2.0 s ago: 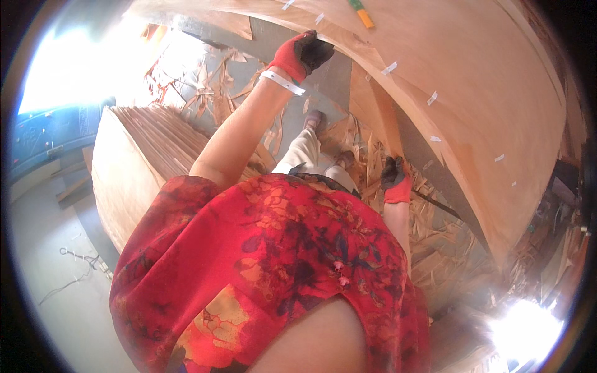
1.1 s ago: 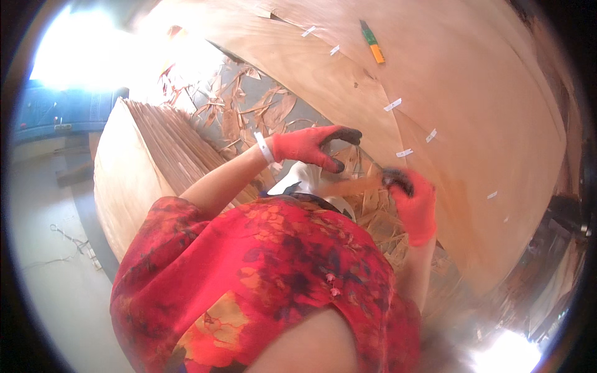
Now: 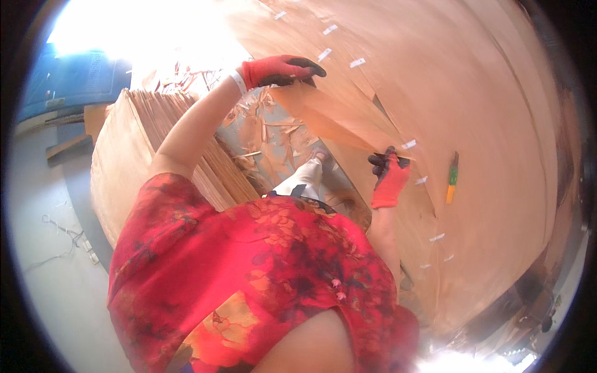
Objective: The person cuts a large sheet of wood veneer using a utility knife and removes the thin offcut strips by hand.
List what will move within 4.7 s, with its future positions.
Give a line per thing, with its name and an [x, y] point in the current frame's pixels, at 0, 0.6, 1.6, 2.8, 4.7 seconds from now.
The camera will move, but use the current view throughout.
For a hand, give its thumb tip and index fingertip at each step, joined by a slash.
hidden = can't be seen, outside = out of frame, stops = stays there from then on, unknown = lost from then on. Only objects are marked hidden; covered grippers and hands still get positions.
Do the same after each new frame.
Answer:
wide pointed veneer piece: [338, 119] [340, 100] [383, 112] [406, 144] [374, 102]
left hand: [311, 79]/[321, 76] [248, 77]/[259, 72] [315, 103]/[325, 90] [243, 141]/[241, 135] [351, 79]/[365, 62]
right hand: [391, 150]/[391, 149] [404, 153]/[401, 153] [368, 115]/[371, 112] [420, 154]/[421, 144] [386, 128]/[384, 121]

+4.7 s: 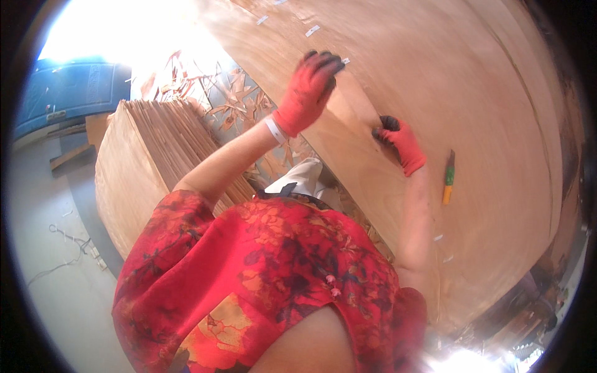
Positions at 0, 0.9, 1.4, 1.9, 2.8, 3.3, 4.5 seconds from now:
green and yellow utility knife: [449, 177] [450, 173] [457, 176] [367, 135] [338, 94] [352, 112] [378, 95]
wide pointed veneer piece: [359, 104] [374, 118] [376, 118] [369, 109] stops
left hand: [332, 83]/[344, 63] [355, 116]/[358, 89] [344, 100]/[357, 89] [342, 91]/[348, 72] [338, 89]/[342, 65] [348, 91]/[349, 75] [358, 97]/[341, 63]
right hand: [376, 130]/[374, 122] [444, 179]/[460, 169] [449, 180]/[456, 175] [377, 127]/[368, 121] [341, 105]/[352, 82] [356, 127]/[358, 100] [390, 105]/[373, 88]

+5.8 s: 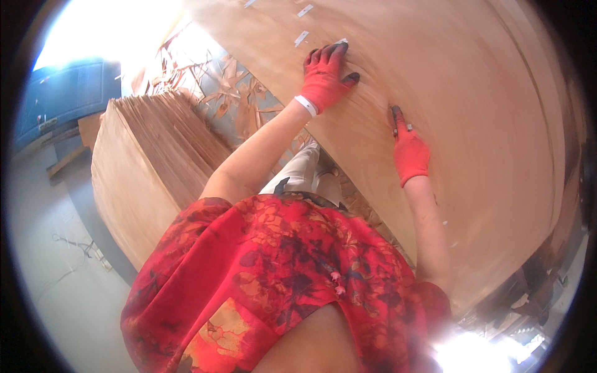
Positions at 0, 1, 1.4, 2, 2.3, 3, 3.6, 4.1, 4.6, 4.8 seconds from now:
green and yellow utility knife: [395, 125] [423, 143] [324, 167] [390, 140] [403, 123] [396, 97] [421, 91] [367, 76] [384, 83] [386, 84]
thin veneer offcut strip: hidden [380, 106] [373, 127] [366, 104] [370, 105] [346, 141] stops
short veneer sliver: hidden [385, 92] [385, 92] [385, 92] [385, 92] [381, 85] [495, 115] stops
left hand: [356, 77]/[345, 44] [357, 76]/[355, 48] [359, 79]/[359, 53] [356, 79]/[355, 53] [356, 78]/[355, 52] [358, 79]/[353, 48] [357, 79]/[350, 47] [359, 80]/[350, 45] stops
right hand: [402, 135]/[397, 111] [412, 141]/[421, 131] [326, 172]/[327, 153] [391, 149]/[401, 127] [394, 127]/[403, 113] [392, 103]/[402, 95] [412, 93]/[435, 84] [378, 99]/[401, 72] [364, 98]/[374, 77] [366, 98]/[379, 78]

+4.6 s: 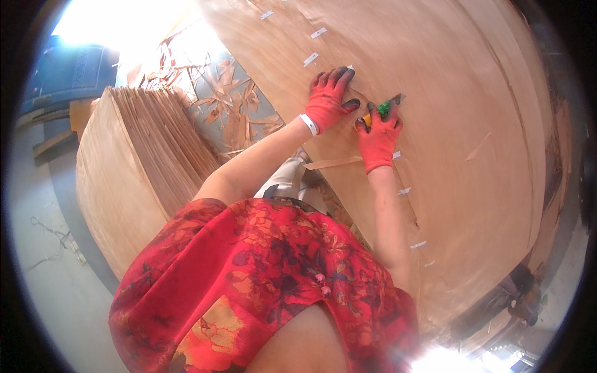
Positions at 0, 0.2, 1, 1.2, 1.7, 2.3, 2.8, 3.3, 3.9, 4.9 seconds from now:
thin veneer offcut strip: [336, 162] [336, 162] [336, 162] [336, 162] [336, 162] [339, 163] [363, 163] [319, 167] [323, 212] hidden
long white tape strip: hidden hidden hidden hidden hidden [289, 168] [297, 159] [276, 147] [273, 163] [285, 169]
left hand: [357, 104]/[351, 70] [357, 102]/[351, 71] [318, 96]/[328, 82] [331, 105]/[337, 81] [329, 110]/[330, 86] [323, 183]/[328, 179] [322, 161]/[332, 155] [334, 146]/[344, 137] [335, 157]/[351, 148] [346, 149]/[356, 138]
right hand: [359, 123]/[371, 104] [362, 123]/[375, 106] [369, 113]/[377, 96] [367, 104]/[375, 84] [362, 98]/[376, 77] [287, 120]/[277, 101] [299, 161]/[293, 155] [305, 141]/[302, 120] [304, 157]/[296, 146] [310, 159]/[301, 151]

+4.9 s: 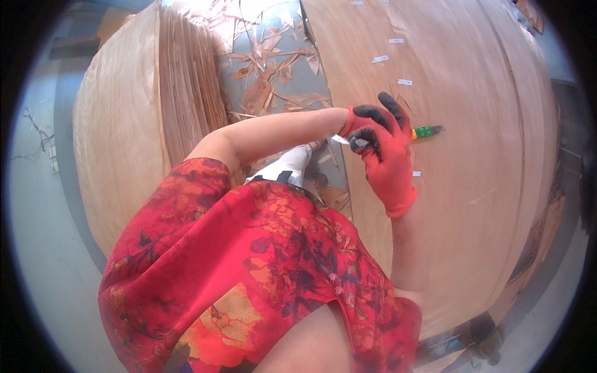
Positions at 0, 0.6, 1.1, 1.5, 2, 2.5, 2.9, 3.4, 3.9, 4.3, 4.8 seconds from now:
green and yellow utility knife: [418, 133] [418, 133] [418, 133] [418, 133] [418, 133] [418, 133] [418, 133] [418, 133] [413, 130] [420, 135] [366, 256]
long white tape strip: [343, 140] [400, 124] [395, 103] [395, 102] [395, 100] [402, 99] stops
short white tape piece: hidden hidden hidden hidden hidden [385, 152] [413, 155] [394, 151] hidden hidden hidden
left hand: [379, 150]/[391, 145] [381, 133]/[384, 136] [384, 110]/[383, 117] [385, 107]/[384, 115] [379, 107]/[373, 112] [381, 154]/[376, 160] [408, 157]/[404, 162] [374, 149]/[367, 158] [363, 143]/[354, 148] [369, 148]/[363, 154] [410, 187]/[416, 188]
right hand: [363, 143]/[361, 131] [418, 126]/[420, 122] [410, 102]/[415, 101] [412, 100]/[421, 92] [393, 117]/[389, 105] [435, 184]/[448, 169] [412, 176]/[425, 160] [394, 168]/[396, 154] [407, 134]/[412, 120] [418, 143]/[425, 136] [359, 245]/[360, 245]

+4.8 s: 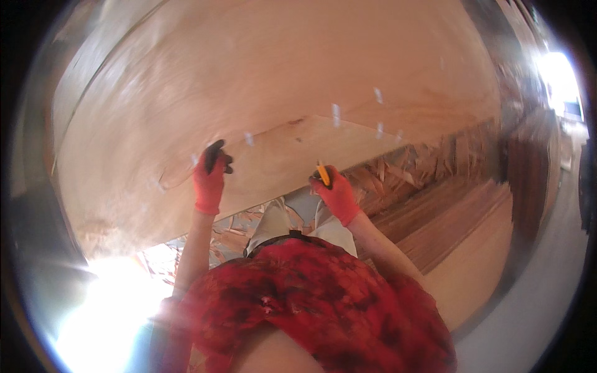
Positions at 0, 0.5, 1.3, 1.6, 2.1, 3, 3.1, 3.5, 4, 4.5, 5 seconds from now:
green and yellow utility knife: [324, 174] [375, 179] [367, 185] [384, 176] [403, 186] [547, 201] [552, 176] [515, 96] [398, 115] [375, 81] [373, 83]
long curved veneer strip: hidden hidden [369, 161] [369, 161] [387, 165] [537, 182] [535, 167] [453, 80] [309, 100] [300, 117] [320, 114]
left hand: [220, 155]/[223, 143] [391, 117]/[402, 96] [427, 114]/[431, 94] [421, 120]/[427, 101] [421, 116]/[427, 98] [452, 133]/[455, 111] [488, 131]/[484, 113] [457, 18]/[457, 16] [55, 116]/[62, 92] [216, 150]/[221, 149] [280, 131]/[262, 116]
right hand: [311, 183]/[317, 175] [366, 182]/[365, 179] [368, 189]/[367, 187] [381, 176]/[384, 175] [398, 180]/[398, 181] [537, 191]/[541, 181] [540, 165]/[541, 152] [497, 103]/[490, 89] [385, 131]/[371, 129] [384, 95]/[376, 98] [382, 95]/[374, 97]

